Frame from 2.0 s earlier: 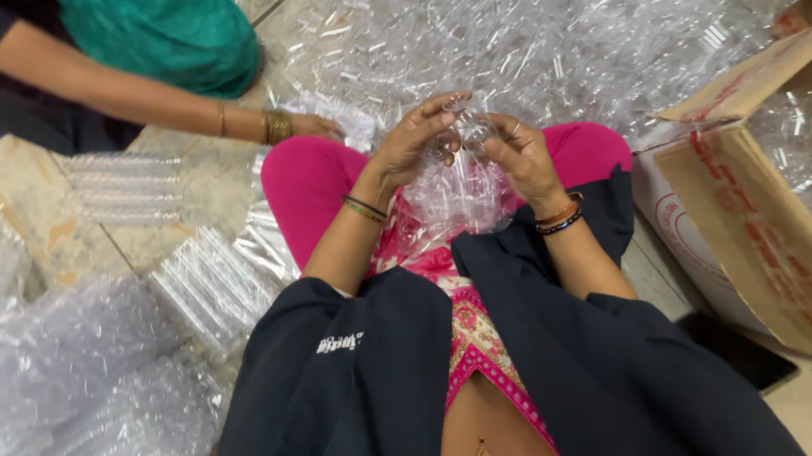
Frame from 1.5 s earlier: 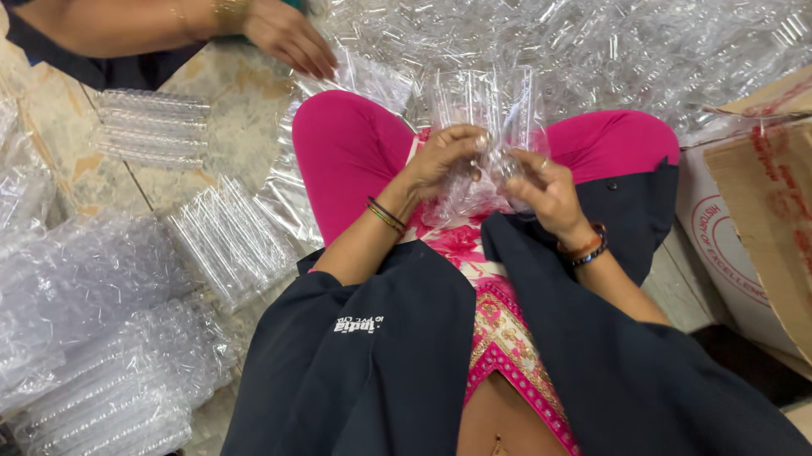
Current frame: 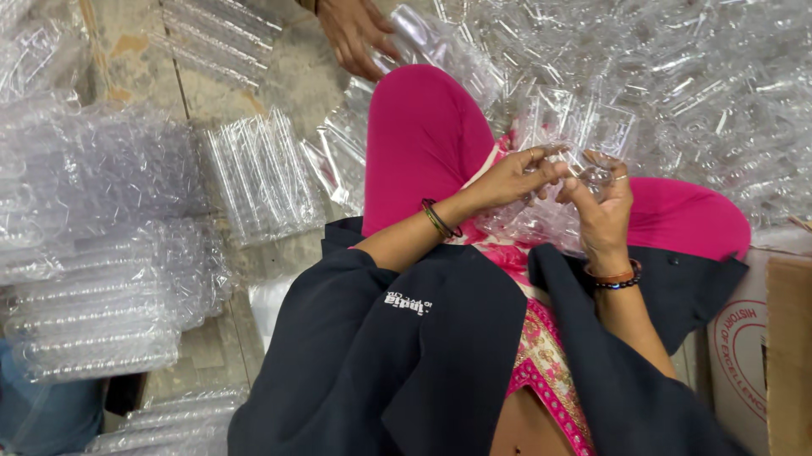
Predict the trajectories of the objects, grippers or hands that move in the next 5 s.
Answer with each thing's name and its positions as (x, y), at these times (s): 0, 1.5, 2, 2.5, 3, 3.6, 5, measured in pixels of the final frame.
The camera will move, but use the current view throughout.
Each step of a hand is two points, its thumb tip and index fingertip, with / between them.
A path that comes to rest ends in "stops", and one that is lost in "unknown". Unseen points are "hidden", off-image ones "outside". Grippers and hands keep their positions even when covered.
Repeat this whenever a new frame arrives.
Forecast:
stack of clear plastic cups: (568, 162) hidden hidden hidden hidden (575, 155) (601, 212)
crumpled clear plastic bag: (441, 53) (417, 56) (454, 56) (482, 69) stops
left hand: (559, 167)/(566, 150) (378, 70)/(361, 48) (415, 75)/(399, 55) (420, 79)/(409, 58) (370, 52)/(350, 37) (577, 161)/(577, 118) (576, 242)/(608, 192)
right hand: (571, 179)/(590, 154) (462, 75)/(483, 57) (489, 99)/(511, 90) (511, 120)/(541, 95) (529, 103)/(553, 87) (665, 168)/(611, 144) (591, 221)/(614, 188)

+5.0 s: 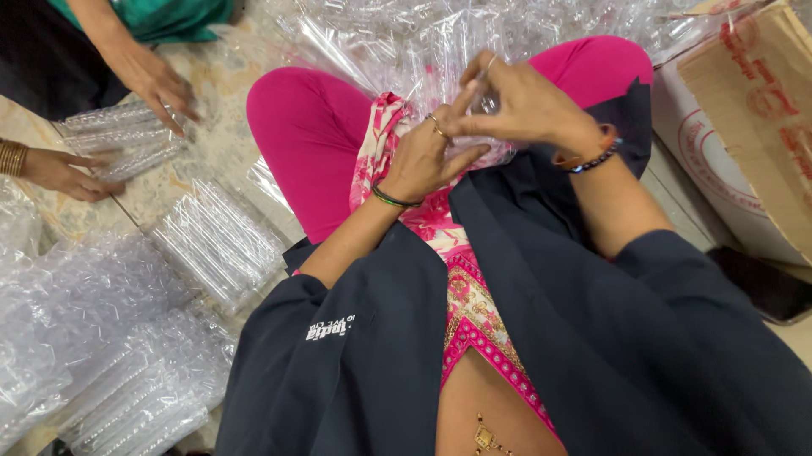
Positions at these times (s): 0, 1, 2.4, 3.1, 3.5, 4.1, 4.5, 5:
stack of clear plastic cups: (472, 108) (429, 110) (437, 77) (451, 92) (464, 150) stops
left hand: (476, 147)/(460, 86) (430, 110)/(410, 58) (449, 85)/(397, 17) (460, 106)/(454, 49) (475, 188)/(490, 140) (433, 83)/(437, 70) (456, 19)/(479, 18) (446, 48)/(447, 51)
right hand: (463, 120)/(473, 81) (448, 140)/(449, 90) (466, 107)/(495, 70) (507, 73)/(514, 46) outside outside (489, 59)/(482, 42) (507, 50)/(520, 41)

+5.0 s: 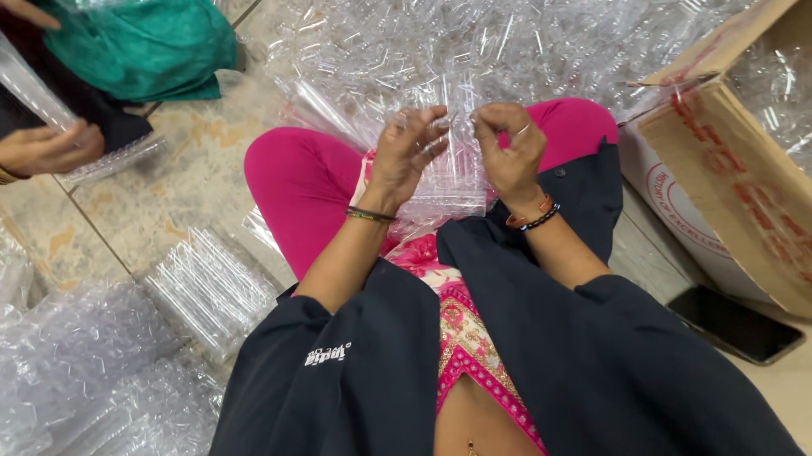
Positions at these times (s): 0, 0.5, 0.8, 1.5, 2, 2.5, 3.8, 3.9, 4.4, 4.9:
stack of clear plastic cups: (441, 203) (441, 203) (441, 203) (449, 202) (450, 189) (454, 126) (483, 122) (482, 132) (338, 114) (306, 93)
left hand: (425, 118)/(426, 119) (434, 125)/(415, 113) (406, 111)/(408, 106) (440, 220)/(440, 178) (429, 211)/(423, 174) (415, 164)/(411, 144) (412, 144)/(435, 144) (437, 181)/(438, 151) (379, 156)/(361, 139) (355, 125)/(339, 117)
right hand: (473, 121)/(482, 116) (454, 142)/(456, 110) (475, 126)/(462, 119) (544, 130)/(559, 113) (480, 185)/(488, 158) (506, 92)/(514, 84) (451, 168)/(539, 94) (456, 177)/(530, 112) (494, 11)/outside (390, 32)/outside

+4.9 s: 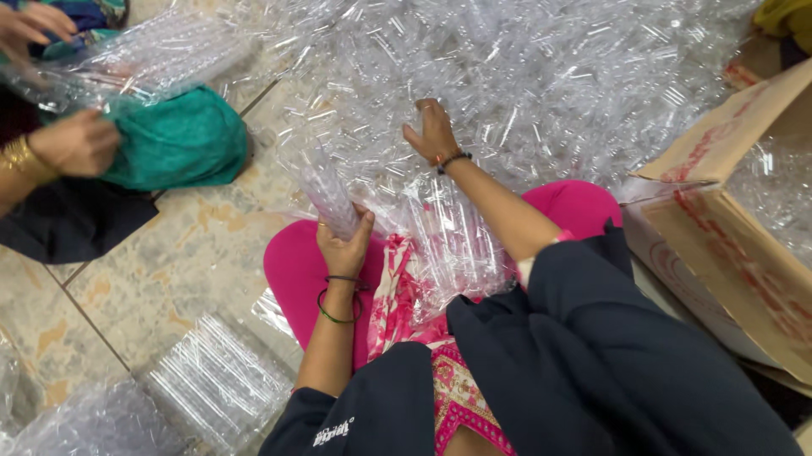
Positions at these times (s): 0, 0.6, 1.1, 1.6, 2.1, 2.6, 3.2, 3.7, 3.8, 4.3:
clear plastic bag of cup stacks: (454, 241) (454, 241) (454, 241) (454, 241) (454, 241) (452, 222) (463, 225) (506, 219) (507, 220) (515, 229)
stack of clear plastic cups: (326, 193) (424, 146) (433, 161) (472, 209) (464, 165) (526, 199) (506, 210) (619, 188) (613, 230) (573, 239)
left hand: (369, 213)/(354, 206) (472, 215)/(462, 195) (460, 229)/(437, 203) (435, 250)/(436, 224) (460, 239)/(451, 190) (448, 250)/(432, 250) (465, 232)/(463, 234) (555, 209)/(570, 209) (543, 191)/(562, 192) (650, 316)/(665, 300)
right hand: (398, 124)/(410, 96) (478, 224)/(480, 192) (583, 197)/(569, 162) (541, 250)/(549, 147) (464, 248)/(483, 210) (501, 268)/(520, 235) (487, 275)/(501, 243) (618, 272)/(637, 236) (628, 304)/(640, 267) (616, 294)/(593, 285)

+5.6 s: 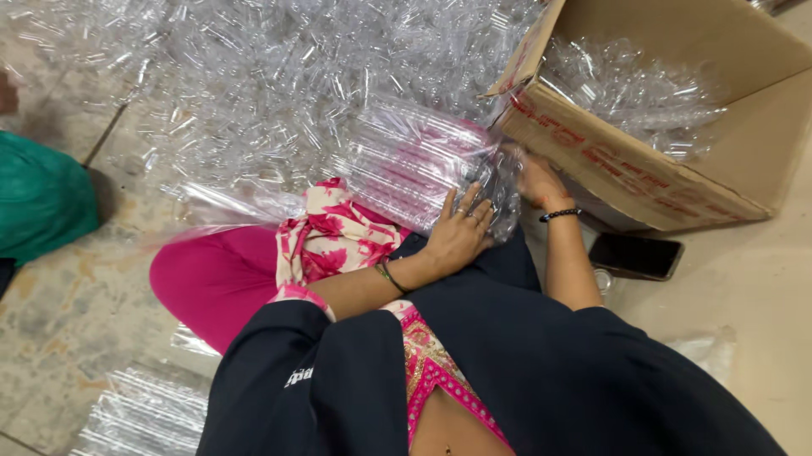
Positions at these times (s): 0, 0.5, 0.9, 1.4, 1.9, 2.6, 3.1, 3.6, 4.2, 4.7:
clear plastic bag of cup stacks: (425, 165) (408, 166) (387, 168) (337, 173) (318, 199) (365, 265) (365, 255) (377, 258) (398, 215) (262, 230)

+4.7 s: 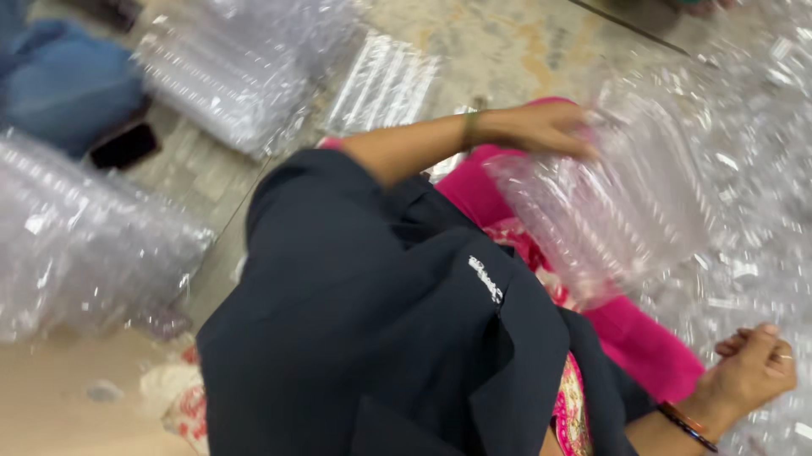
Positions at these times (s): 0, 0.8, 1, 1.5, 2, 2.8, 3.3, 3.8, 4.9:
clear plastic bag of cup stacks: (609, 196) (366, 35) (403, 47) (388, 88) (412, 65) stops
left hand: (585, 152)/(602, 133) (323, 60)/(332, 39) (361, 88)/(371, 81) (354, 117)/(351, 129) (470, 84)/(460, 47) (601, 115)/(571, 109) (622, 152)/(614, 126) (641, 171)/(623, 133) (704, 270)/(734, 244)
right hand: (764, 331)/(742, 341) (702, 198)/(691, 209) (705, 207)/(693, 216) (634, 155)/(624, 168) (637, 197)/(640, 200) (596, 136)/(620, 121) (617, 145)/(637, 136) (631, 154)/(669, 146) (741, 274)/(729, 265)

